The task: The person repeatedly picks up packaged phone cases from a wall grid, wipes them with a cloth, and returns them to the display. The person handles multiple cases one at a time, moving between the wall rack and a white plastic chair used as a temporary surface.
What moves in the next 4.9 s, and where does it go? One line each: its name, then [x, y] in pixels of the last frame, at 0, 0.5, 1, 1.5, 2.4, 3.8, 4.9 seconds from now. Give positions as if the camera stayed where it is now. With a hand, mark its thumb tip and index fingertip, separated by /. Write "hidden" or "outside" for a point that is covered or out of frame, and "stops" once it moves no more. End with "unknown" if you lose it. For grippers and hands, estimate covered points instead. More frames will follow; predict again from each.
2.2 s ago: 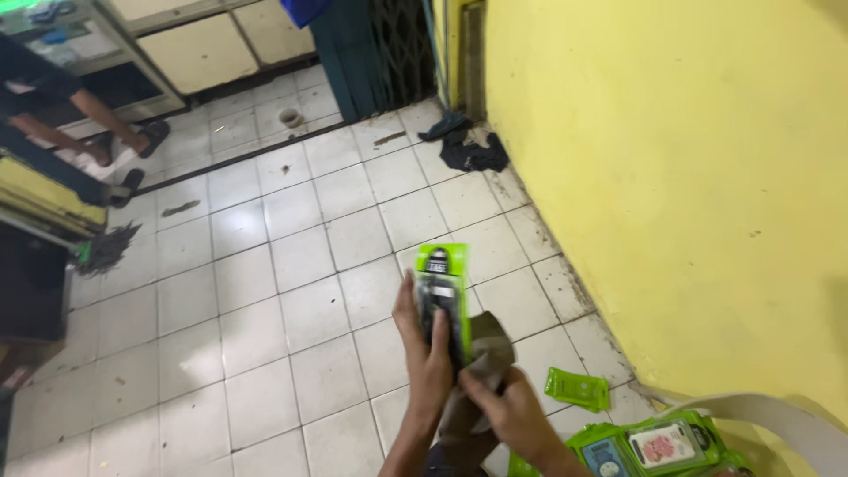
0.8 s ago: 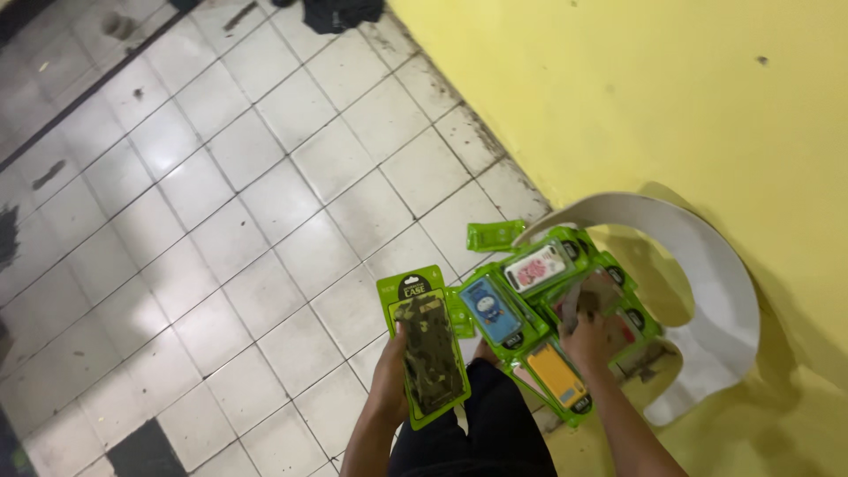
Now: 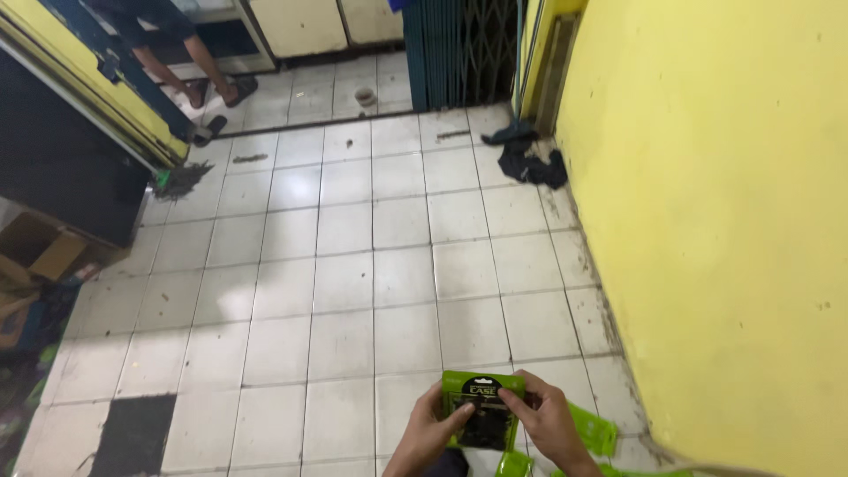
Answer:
black patterned phone case in green package: [482, 413] [455, 263] [453, 117] outside outside outside hidden
left hand: [471, 405]/[469, 388] [447, 228]/[446, 228] [435, 78]/[437, 86] outside outside outside [540, 348]/[554, 365]
right hand: [502, 392]/[500, 385] [476, 242]/[475, 243] [479, 90]/[476, 88] outside outside outside [442, 435]/[455, 452]

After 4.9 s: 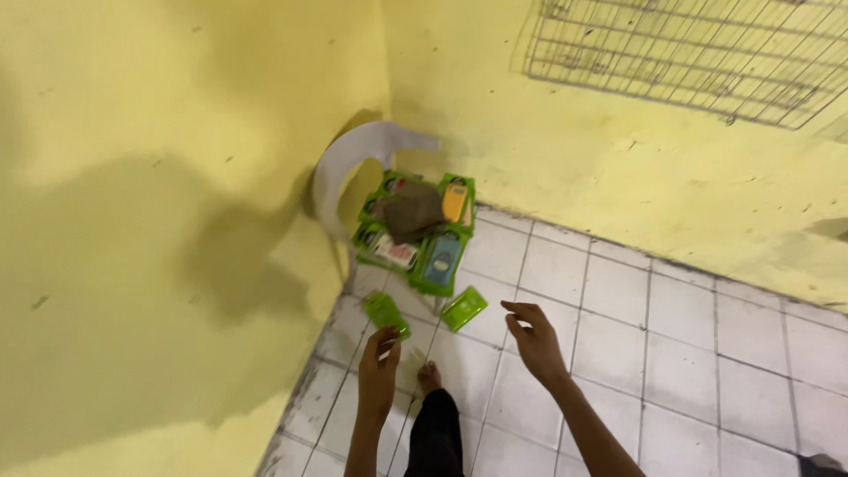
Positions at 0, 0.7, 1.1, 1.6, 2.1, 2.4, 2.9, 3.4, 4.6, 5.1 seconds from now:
brown-gray cloth: [411, 209] [411, 209] [397, 221] [402, 179] [400, 147] [369, 192] [362, 177] [371, 132] [372, 186] [414, 179]
blue cartoon phone case in green package: [441, 260] [441, 260] [437, 261] [421, 245] [457, 234] [413, 247] [414, 233] [407, 220] [412, 237] [431, 229]
left hand: [396, 346]/[392, 329] [452, 246]/[421, 226] [431, 251]/[413, 238] [435, 237]/[418, 234] [420, 211]/[420, 195] [386, 256]/[382, 218] [408, 217]/[379, 207] [410, 227]/[365, 223] [397, 225]/[390, 202] [420, 207]/[400, 226]
right hand: [510, 320]/[504, 305] [432, 201]/[429, 191] [407, 204]/[396, 193] [420, 168]/[413, 163] [427, 181]/[397, 152] [405, 224]/[371, 216] [389, 177]/[349, 175] [419, 146]/[374, 137] [403, 189]/[377, 192] [410, 155]/[410, 169]

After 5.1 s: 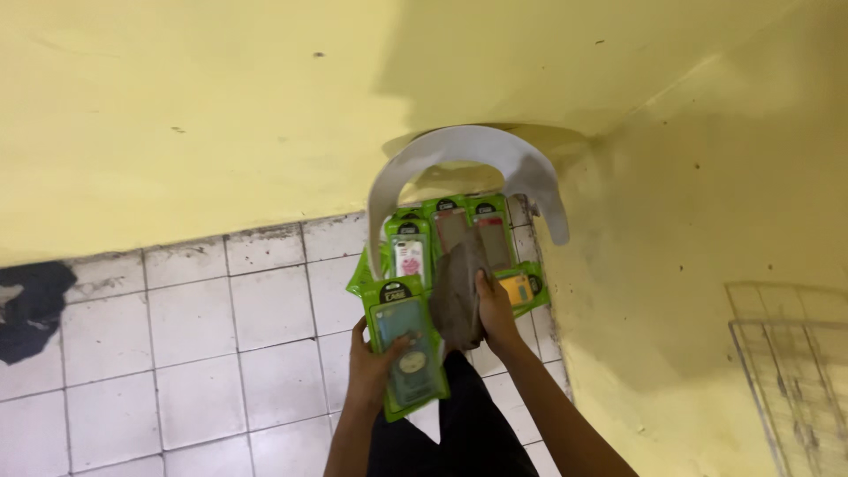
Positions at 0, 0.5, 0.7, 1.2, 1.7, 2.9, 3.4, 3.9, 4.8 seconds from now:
brown-gray cloth: [458, 289] [465, 249] [459, 278] stops
blue cartoon phone case in green package: [405, 347] [419, 331] [414, 333] [309, 426] outside outside hidden hidden hidden
left hand: [405, 340]/[376, 316] [423, 310]/[409, 304] [416, 316]/[403, 308] [262, 468]/[245, 461] outside unknown
right hand: [482, 273]/[471, 273] [446, 272]/[458, 254] [450, 288]/[449, 283] [264, 427]/[270, 421] outside unknown

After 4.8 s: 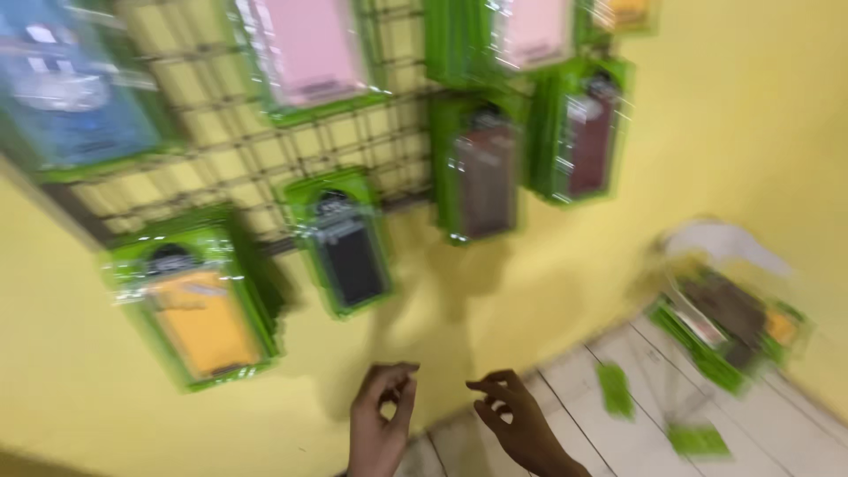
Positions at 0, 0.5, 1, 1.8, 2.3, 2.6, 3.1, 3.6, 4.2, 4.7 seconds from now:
brown-gray cloth: [726, 307] [726, 307] [726, 307] [725, 312] [722, 289] [774, 289] [823, 324] outside outside outside
plain black phone case in green package: [737, 358] [737, 358] [737, 358] [737, 358] [737, 358] [737, 358] [719, 351] [789, 340] [832, 264] outside
left hand: [410, 385]/[413, 370] outside/[578, 473] [706, 373]/[704, 369] [721, 335]/[700, 326] [729, 310]/[719, 305] [808, 314]/[792, 302] [730, 365]/[712, 334] [789, 331]/[759, 331] [815, 260]/[813, 250] [844, 285]/[806, 269]
right hand: [476, 404]/[466, 381] outside [830, 424]/[823, 415] [735, 324]/[746, 316] [740, 307]/[737, 300] [787, 306]/[772, 315] [841, 330]/[822, 336] outside outside/[844, 233] outside

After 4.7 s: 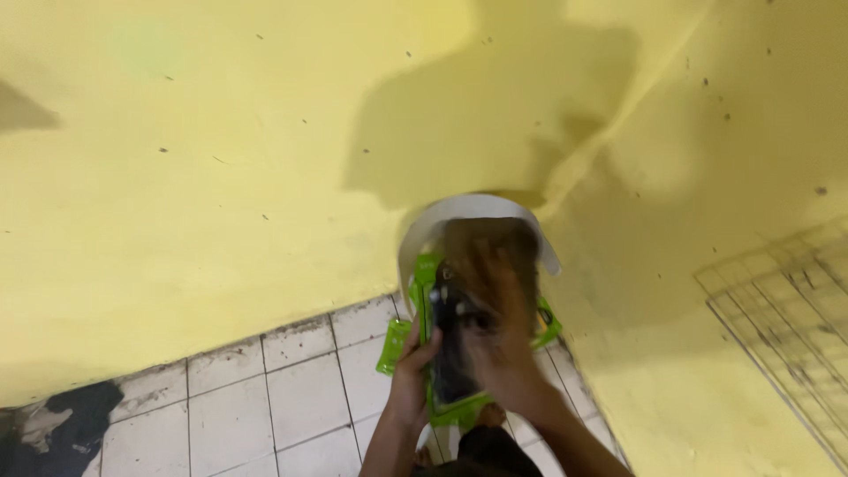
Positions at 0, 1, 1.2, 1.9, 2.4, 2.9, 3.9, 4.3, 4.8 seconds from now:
brown-gray cloth: [490, 272] [477, 310] [473, 304] [495, 309] stops
plain black phone case in green package: [453, 341] [444, 350] [454, 355] [434, 372] outside outside outside hidden hidden
left hand: [435, 342]/[433, 307] [437, 326]/[443, 323] [445, 330]/[450, 330] [420, 359]/[425, 354] outside outside outside unknown
right hand: [463, 327]/[474, 279] [490, 303]/[488, 301] [490, 308]/[485, 310] [450, 327]/[444, 337] [254, 474]/[260, 467] outside outside unknown

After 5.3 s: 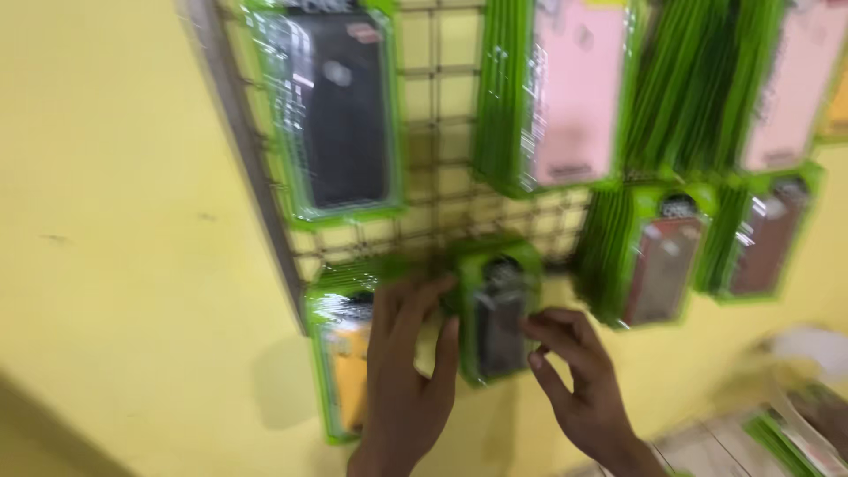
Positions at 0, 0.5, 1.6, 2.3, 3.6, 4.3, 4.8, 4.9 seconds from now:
red-edged translucent phone case in green package: [754, 463] [754, 463] [754, 463] [754, 463] outside outside outside outside
left hand: [445, 331]/[443, 289] outside outside outside outside outside outside outside
right hand: [530, 355]/[518, 321] outside outside outside outside outside outside outside

